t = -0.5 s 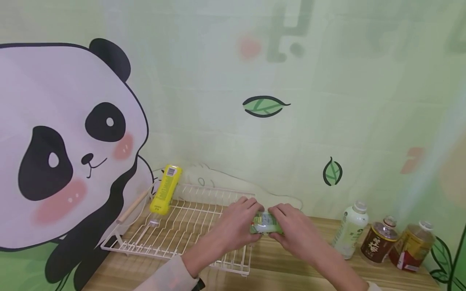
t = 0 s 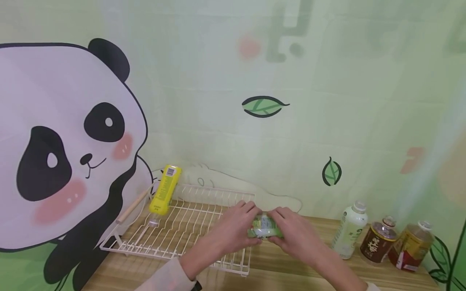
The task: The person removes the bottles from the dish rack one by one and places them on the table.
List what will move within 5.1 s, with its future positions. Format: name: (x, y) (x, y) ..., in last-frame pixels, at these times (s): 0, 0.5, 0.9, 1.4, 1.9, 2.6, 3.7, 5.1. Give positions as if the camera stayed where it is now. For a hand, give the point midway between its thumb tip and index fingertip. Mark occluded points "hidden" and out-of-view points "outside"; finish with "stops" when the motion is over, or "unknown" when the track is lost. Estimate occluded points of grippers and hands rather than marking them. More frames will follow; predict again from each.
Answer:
green plastic bottle: (264, 226) (264, 223) (276, 221) (299, 214) (313, 219) (317, 226) (319, 226) (322, 220)
yellow plastic bottle: (164, 195) (164, 195) (164, 195) (164, 195) (166, 192) (165, 193) (169, 192) (225, 194)
left hand: (257, 221) (254, 212) (223, 191) (182, 183) (168, 185) (167, 194) (166, 198) (217, 197)
right hand: (262, 221) (265, 219) (278, 216) (293, 212) (304, 214) (308, 220) (308, 222) (288, 219)

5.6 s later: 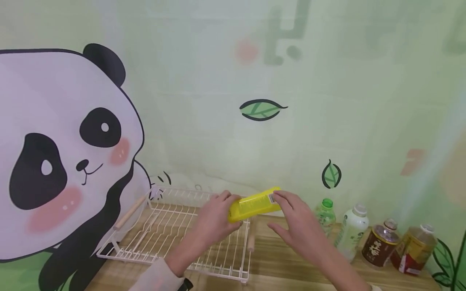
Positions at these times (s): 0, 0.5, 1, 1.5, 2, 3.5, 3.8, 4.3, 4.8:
yellow plastic bottle: (250, 208) (255, 216) (256, 218) (258, 218) (260, 218) (278, 222) (276, 226) (277, 227) hidden
left hand: (238, 206) (245, 211) (248, 212) (250, 212) (252, 211) (238, 260) (238, 268) (237, 270) unknown
right hand: (265, 205) (260, 210) (260, 213) (262, 215) (264, 215) (272, 219) stops

